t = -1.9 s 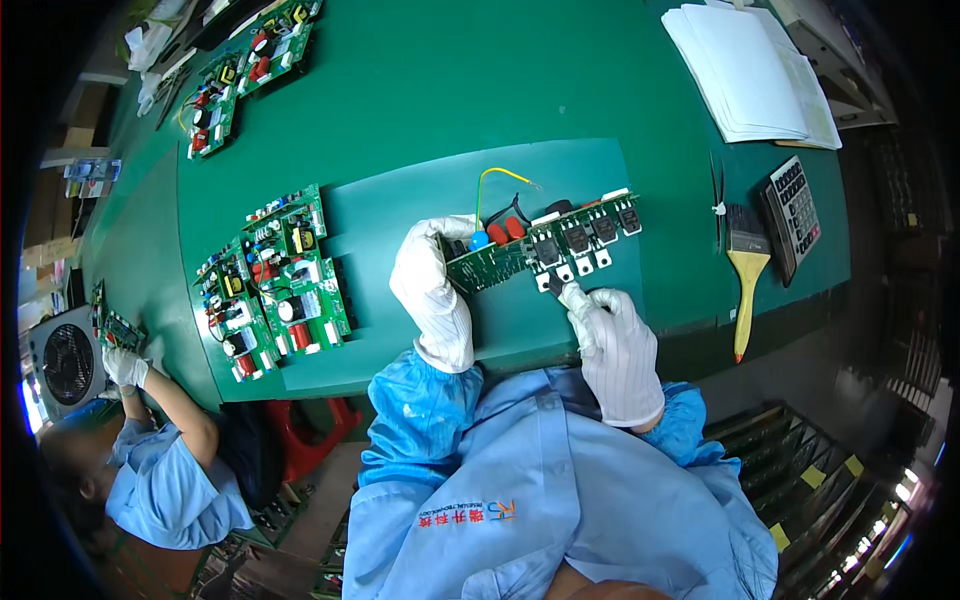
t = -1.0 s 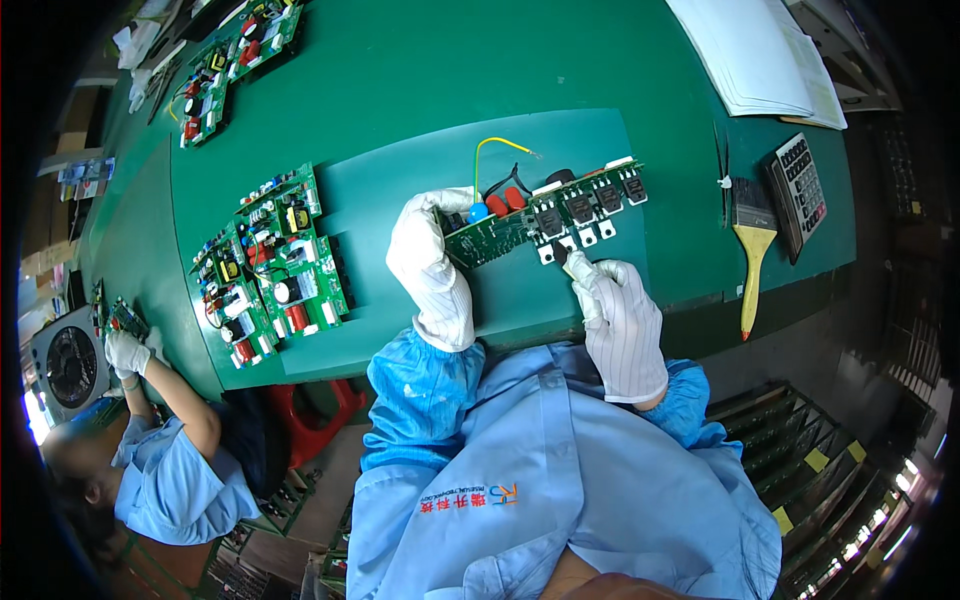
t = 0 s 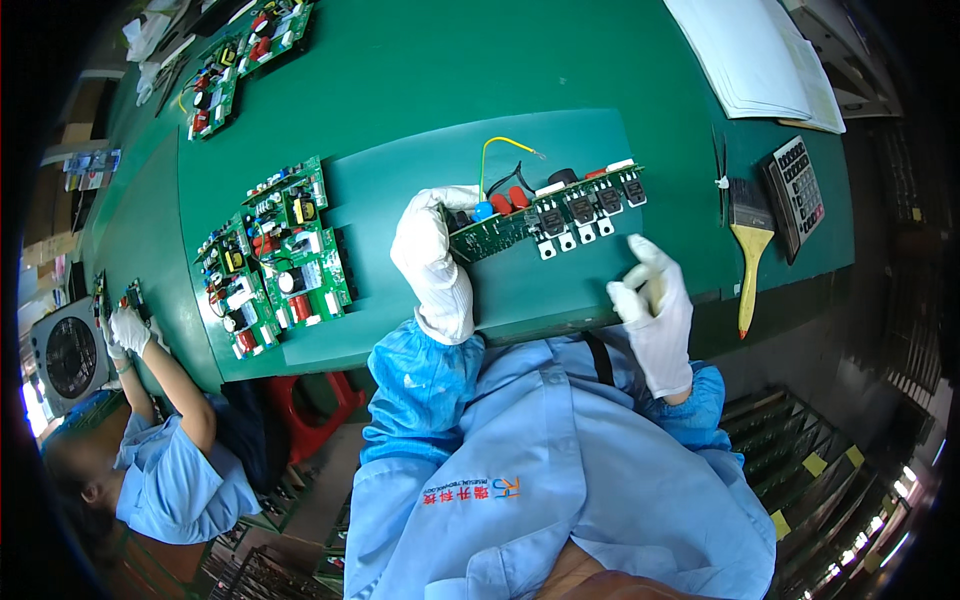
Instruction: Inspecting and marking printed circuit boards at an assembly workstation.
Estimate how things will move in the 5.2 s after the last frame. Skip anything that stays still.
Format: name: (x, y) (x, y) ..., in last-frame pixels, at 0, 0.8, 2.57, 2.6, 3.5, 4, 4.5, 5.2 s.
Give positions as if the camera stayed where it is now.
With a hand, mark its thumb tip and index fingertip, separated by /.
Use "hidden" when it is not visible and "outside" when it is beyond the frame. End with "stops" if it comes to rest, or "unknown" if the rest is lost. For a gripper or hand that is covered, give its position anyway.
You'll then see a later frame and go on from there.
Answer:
green circuit board: (547, 211) (574, 170) (626, 216) (627, 217) (605, 202) (589, 205) (590, 202) (604, 207)
flat blade tool with yellow taped handle: (569, 247) (567, 220) (541, 331) (538, 336) (714, 241) hidden hidden (698, 240)
left hand: (419, 215)/(466, 202) (465, 219)/(442, 142) (539, 228)/(551, 189) (538, 227)/(550, 187) (500, 210)/(515, 172) (474, 210)/(497, 162) (494, 210)/(519, 168) (496, 215)/(540, 190)
right hand: (617, 283)/(627, 252) (603, 188)/(568, 136) (546, 304)/(543, 266) (546, 305)/(542, 266) (697, 213)/(678, 187) (664, 212)/(677, 181) (655, 216)/(662, 194) (688, 211)/(676, 183)

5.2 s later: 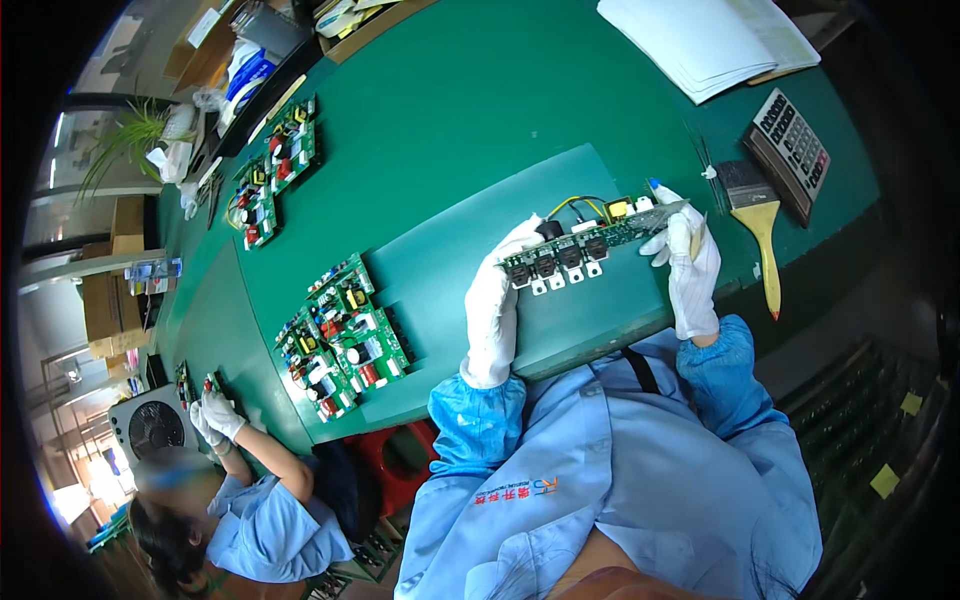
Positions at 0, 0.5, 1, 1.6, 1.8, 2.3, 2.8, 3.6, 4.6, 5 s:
green circuit board: (593, 240) (569, 239) (548, 226) (569, 219) (567, 224) (572, 229) (548, 230) (568, 225) (575, 226) (559, 226)
flat blade tool with yellow taped handle: (696, 240) (665, 221) (634, 203) (651, 199) (657, 198) (663, 210) (670, 206) (681, 198) stops
left hand: (494, 275)/(533, 242) (497, 275)/(512, 238) (465, 258)/(465, 238) (483, 246)/(498, 240) (484, 249)/(500, 245) (490, 260)/(505, 252) (465, 259)/(477, 236) (468, 283)/(515, 239) unknown
right hand: (676, 217)/(663, 192) (645, 227)/(644, 209) (624, 219)/(638, 184) (639, 205)/(648, 176) (640, 205)/(649, 176) (647, 209)/(650, 185) (625, 200)/(621, 194) (659, 181)/(633, 167) stops

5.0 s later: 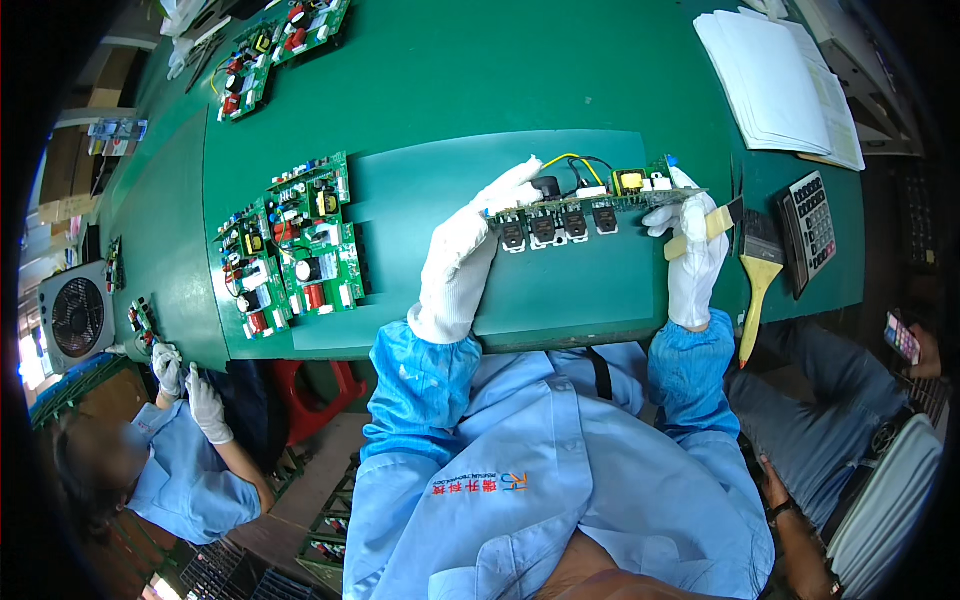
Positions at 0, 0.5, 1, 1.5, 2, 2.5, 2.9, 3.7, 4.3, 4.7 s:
green circuit board: (590, 201) (592, 197) (592, 194) (587, 196) (588, 207) (596, 212) (597, 187) (600, 192) (600, 180) (598, 184)
flat blade tool with yellow taped handle: (713, 225) (710, 217) (707, 210) (705, 210) (724, 211) (719, 229) (715, 278) (558, 300) (508, 470) (485, 573)
left hand: (469, 219)/(531, 194) (466, 213)/(531, 184) (471, 209)/(527, 176) (480, 211)/(520, 175) (487, 210)/(510, 179) (496, 231)/(537, 199) (505, 221)/(539, 183) (512, 226)/(540, 185) (512, 211)/(532, 171) (510, 214)/(532, 174)
right hand: (697, 198)/(672, 174) (692, 195)/(667, 175) (686, 191)/(663, 190) (681, 193)/(664, 185) (697, 198)/(680, 199) (705, 206)/(680, 185) (683, 241)/(665, 213) (566, 280)/(556, 240) (535, 428)/(514, 366) (475, 491)/(438, 456)

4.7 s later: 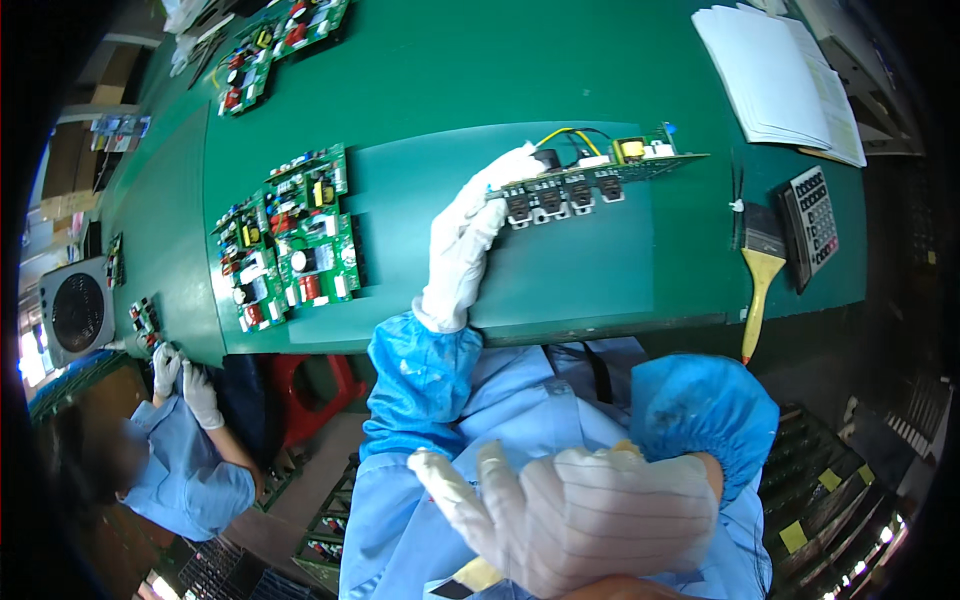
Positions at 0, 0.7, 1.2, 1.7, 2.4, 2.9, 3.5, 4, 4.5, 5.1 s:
green circuit board: (594, 172) (592, 166) (565, 190) (569, 196) (569, 216) stops
flat blade tool with yellow taped handle: (477, 574) (707, 183) (694, 158) (703, 163) (713, 176) stops
left hand: (504, 203)/(528, 164) (497, 191)/(522, 165) (457, 179)/(485, 171) (456, 186)/(484, 178) (419, 210)/(480, 186) (424, 196)/(487, 176) (424, 190)/(489, 173) (422, 186)/(482, 172) (424, 180)/(482, 172) (440, 180)/(484, 172)
right hand: (467, 489)/(428, 451) (680, 168)/(663, 164) (669, 158)/(657, 163) (683, 165)/(660, 153) (686, 193)/(679, 171) (681, 192)/(677, 167) (686, 197)/(674, 172) (689, 199)/(671, 175) (690, 200)/(667, 162) (689, 198)/(662, 176)

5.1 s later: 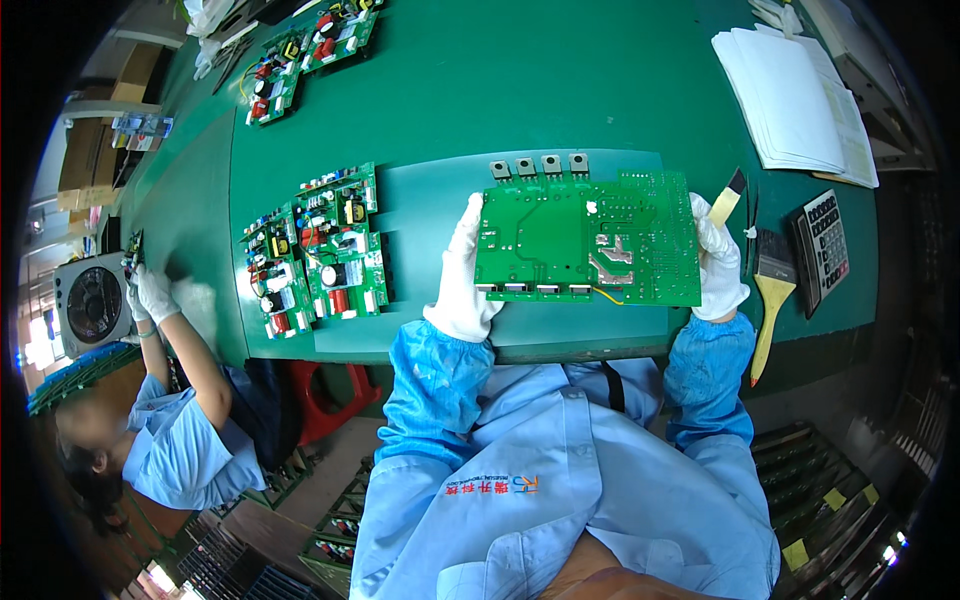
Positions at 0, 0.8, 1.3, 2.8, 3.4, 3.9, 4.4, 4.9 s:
green circuit board: (588, 238) (579, 262) (575, 261) (576, 261) (574, 254) (574, 254) (565, 238) (566, 234)
flat blade tool with yellow taped handle: (723, 206) (716, 224) (714, 225) (714, 219) (712, 217) (713, 218) (707, 221) (670, 279)
left hand: (470, 202)/(512, 195) (450, 212)/(485, 200) (440, 222)/(474, 204) (445, 217)/(476, 203) (444, 213)/(479, 196) (442, 212)/(475, 197) (462, 207)/(495, 196) (473, 207)/(497, 201)
right hand: (705, 226)/(680, 204) (691, 251)/(689, 241) (687, 252)/(684, 242) (686, 242)/(685, 231) (688, 239)/(677, 224) (688, 243)/(674, 229) (675, 225)/(659, 217) (665, 292)/(674, 269)

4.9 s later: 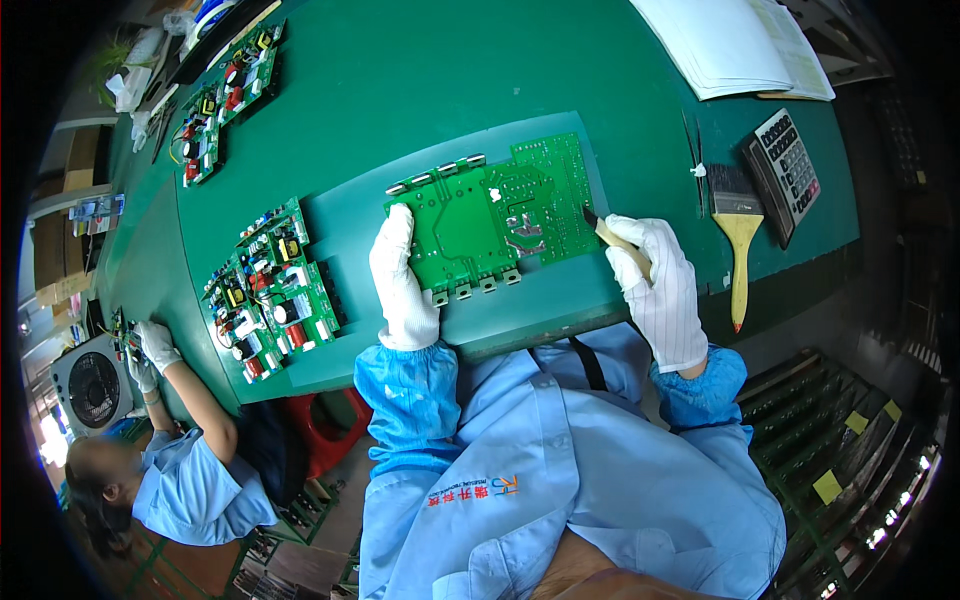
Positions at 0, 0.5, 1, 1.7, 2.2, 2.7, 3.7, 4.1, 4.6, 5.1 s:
green circuit board: (495, 219) (494, 218) (495, 220) (493, 218) (496, 219) (495, 216) (497, 224) (495, 226) (526, 227) (356, 229)
flat blade tool with yellow taped handle: (615, 240) (616, 239) (610, 245) (607, 244) (611, 242) (661, 185) (613, 142) (618, 146) (634, 127) (622, 134)
left hand: (394, 217)/(419, 203) (390, 216)/(418, 201) (396, 214)/(425, 203) (396, 215)/(424, 204) (397, 215)/(426, 206) (398, 218)/(424, 204) (391, 213)/(416, 202) (393, 215)/(421, 202) (460, 234)/(478, 208) (386, 282)/(367, 241)
right hand: (613, 254)/(617, 228) (615, 256)/(620, 232) (615, 259)/(616, 239) (614, 256)/(613, 237) (617, 255)/(612, 233) (662, 199)/(651, 180) (595, 159)/(586, 162) (599, 162)/(589, 166) (620, 147)/(602, 142) (605, 131)/(582, 124)

